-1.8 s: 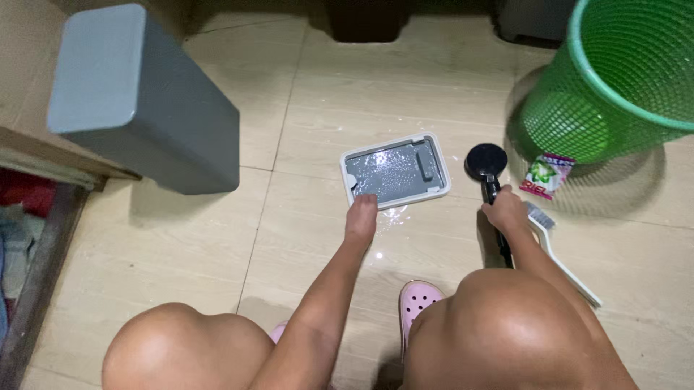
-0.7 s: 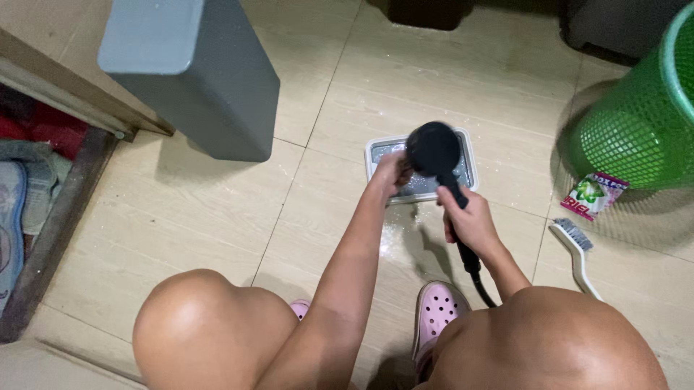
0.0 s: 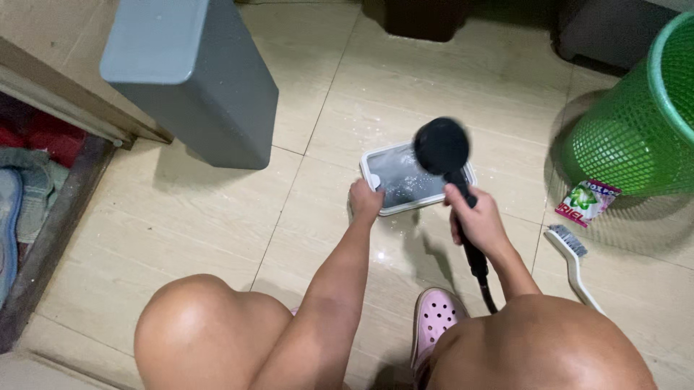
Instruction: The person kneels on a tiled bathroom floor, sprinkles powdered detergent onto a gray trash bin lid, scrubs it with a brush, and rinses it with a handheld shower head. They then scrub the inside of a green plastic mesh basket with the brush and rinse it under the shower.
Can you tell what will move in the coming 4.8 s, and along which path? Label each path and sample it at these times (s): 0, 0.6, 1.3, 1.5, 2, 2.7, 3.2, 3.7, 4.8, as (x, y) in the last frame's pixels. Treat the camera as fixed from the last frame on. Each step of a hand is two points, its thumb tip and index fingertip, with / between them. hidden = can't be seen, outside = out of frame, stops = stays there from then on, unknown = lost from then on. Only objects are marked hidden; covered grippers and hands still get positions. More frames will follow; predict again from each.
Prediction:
gray trash bin lid with white rim: (414, 178) (420, 160) (421, 172) (418, 169) (414, 168) (424, 170) (423, 169) (426, 170) (426, 178)
black handheld shower head: (444, 151) (486, 143) (507, 132) (514, 153) (447, 164) (461, 123) (496, 172) (504, 169) (501, 135)
left hand: (383, 191)/(365, 185) (392, 150)/(386, 151) (372, 153)/(384, 178) (369, 153)/(381, 171) (375, 151)/(387, 162) (377, 142)/(387, 152) (371, 148)/(382, 149) (378, 148)/(384, 150) (373, 146)/(376, 142)
right hand: (447, 190)/(447, 207) (483, 181)/(480, 200) (501, 170)/(500, 192) (513, 181)/(511, 206) (459, 197)/(458, 217) (464, 165)/(461, 185) (500, 203)/(504, 222) (508, 203)/(508, 222) (500, 174)/(494, 193)

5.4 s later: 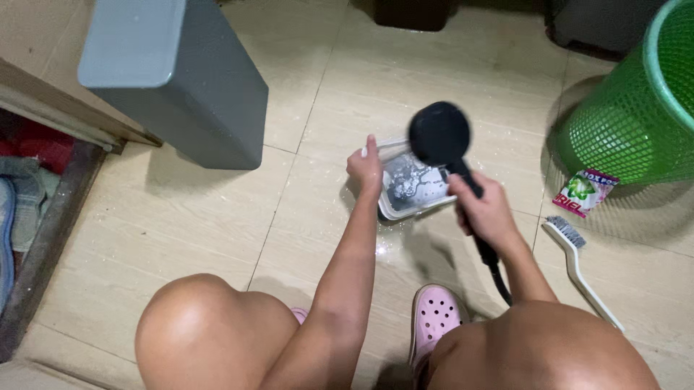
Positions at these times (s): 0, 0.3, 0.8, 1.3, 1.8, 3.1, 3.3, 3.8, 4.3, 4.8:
gray trash bin lid with white rim: (412, 181) (416, 146) (414, 122) (410, 117) (403, 153) (411, 149) (413, 142) (416, 107) (433, 105) (447, 128)
black handheld shower head: (440, 139) (547, 116) (553, 114) (470, 121) (527, 111) (538, 127) (533, 128) (472, 164) (454, 151) (552, 84)
left hand: (372, 135)/(374, 153) (396, 109)/(389, 127) (392, 105)/(387, 113) (389, 108)/(390, 121) (368, 110)/(369, 128) (345, 148)/(364, 154) (342, 150)/(361, 154) (340, 139)/(359, 139) (361, 135)/(380, 131) (367, 144)/(385, 145)
right hand: (453, 180)/(453, 197) (535, 160)/(524, 181) (535, 162)/(520, 182) (474, 172)/(468, 186) (516, 160)/(508, 178) (533, 168)/(525, 190) (532, 172)/(525, 194) (491, 201)/(489, 219) (465, 192)/(465, 205) (537, 139)/(529, 159)

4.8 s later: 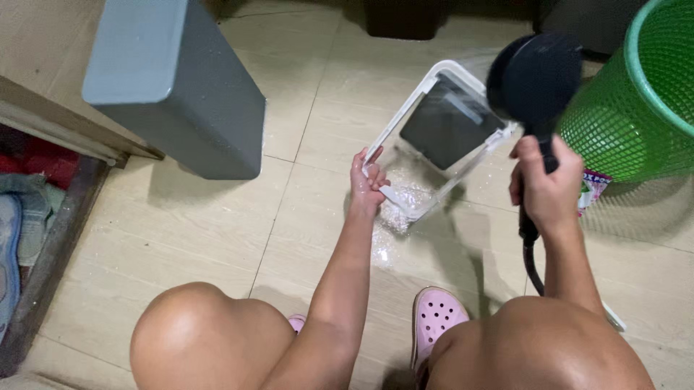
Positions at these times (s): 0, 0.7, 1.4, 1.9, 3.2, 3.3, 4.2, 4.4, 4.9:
gray trash bin lid with white rim: (440, 132) (419, 116) (433, 105) (422, 107) (432, 96) (432, 96) (410, 138) (404, 136) (388, 140)
black handheld shower head: (535, 86) (558, 110) (473, 137) (511, 137) (546, 96) (522, 103) (511, 128) (519, 130) (526, 126)
left hand: (363, 150)/(381, 150) (339, 149)/(358, 146) (362, 139)/(367, 138) (383, 136)/(385, 133) (376, 121)/(388, 120) (376, 123)/(388, 121) (370, 168)/(357, 170) (376, 155)/(347, 158) (435, 109)/(424, 100)
right hand: (524, 139)/(518, 159) (546, 159)/(536, 181) (484, 185)/(475, 200) (515, 182)/(501, 198) (520, 152)/(512, 167) (511, 154)/(507, 169) (505, 172)/(501, 190) (511, 174)/(505, 190) (521, 173)/(512, 191)

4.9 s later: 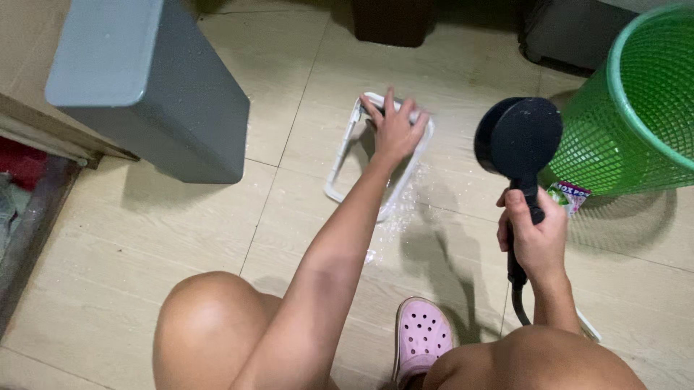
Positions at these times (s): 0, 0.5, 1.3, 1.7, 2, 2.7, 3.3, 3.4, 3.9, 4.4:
gray trash bin lid with white rim: (377, 146) (363, 154) (392, 155) (392, 168) (394, 169) (398, 133) (391, 165) (387, 165) (391, 170) (391, 174)
black handheld shower head: (518, 142) (484, 148) (444, 161) (457, 165) (474, 156) (460, 161) (442, 163) (437, 164) (441, 165) (445, 164)
left hand: (426, 117)/(415, 108) (392, 147)/(360, 124) (358, 153)/(358, 142) (366, 166)/(351, 164) (365, 165)/(350, 161) (380, 138)/(375, 140) (355, 156)/(354, 159) (362, 163)/(355, 162) (363, 169)/(326, 146) (360, 178)/(333, 153)
right hand: (512, 189)/(503, 206) (492, 193)/(482, 211) (456, 202)/(455, 215) (470, 201)/(469, 219) (480, 194)/(478, 214) (465, 203)/(459, 217) (451, 205)/(453, 218) (448, 207)/(451, 220) (450, 207)/(453, 222) (453, 206)/(456, 222)

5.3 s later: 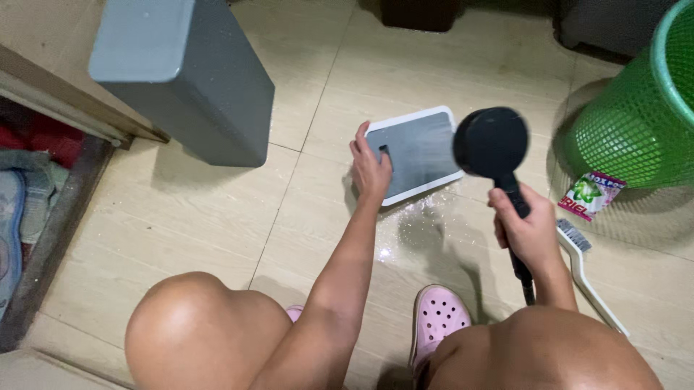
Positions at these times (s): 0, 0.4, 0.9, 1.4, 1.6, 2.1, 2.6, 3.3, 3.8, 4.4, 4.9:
gray trash bin lid with white rim: (415, 155) (426, 143) (419, 145) (401, 147) (400, 148) (399, 150) (412, 125) (399, 146) (397, 155) (396, 155) (399, 131)
black handheld shower head: (491, 147) (496, 147) (544, 126) (515, 142) (457, 164) (456, 152) (543, 125) (502, 139) (472, 146) (457, 156) (487, 142)
left hand: (382, 155)/(363, 121) (397, 152)/(387, 111) (392, 142)/(371, 113) (367, 133)/(360, 132) (354, 137)/(362, 138) (357, 140)/(365, 138) (373, 108)/(383, 109) (418, 183)/(432, 159) (416, 196)/(429, 175) (417, 199)/(429, 182) (423, 170)/(424, 141)
right hand: (493, 192)/(493, 208) (494, 191)/(489, 204) (526, 166)/(516, 189) (508, 182)/(502, 204) (473, 202)/(468, 220) (464, 196)/(462, 213) (531, 172)/(516, 191) (505, 188)/(504, 207) (479, 189)/(480, 205) (471, 193)/(477, 209) (486, 187)/(486, 203)

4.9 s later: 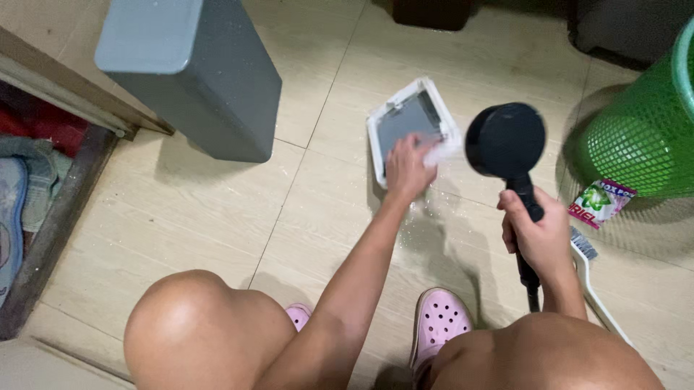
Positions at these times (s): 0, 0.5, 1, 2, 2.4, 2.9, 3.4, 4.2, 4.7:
gray trash bin lid with white rim: (412, 130) (446, 123) (445, 138) (435, 115) (444, 104) (433, 109) (424, 140) (415, 154) (419, 143)
black handheld shower head: (506, 146) (511, 146) (494, 149) (560, 138) (495, 157) (532, 145) (468, 163) (465, 116) (470, 145)
left hand: (435, 171)/(438, 141) (391, 113)/(407, 114) (398, 120)/(415, 124) (376, 114)/(390, 115) (370, 117)/(393, 113) (370, 133)/(393, 129) (392, 140)/(410, 143) (415, 158)/(427, 161) (394, 138)/(413, 145)
right hand: (504, 193)/(501, 209) (512, 194)/(501, 208) (498, 196)/(496, 209) (545, 184)/(534, 204) (497, 203)/(490, 217) (524, 194)/(509, 208) (484, 208)/(482, 223) (475, 178)/(465, 194) (484, 192)/(482, 212)

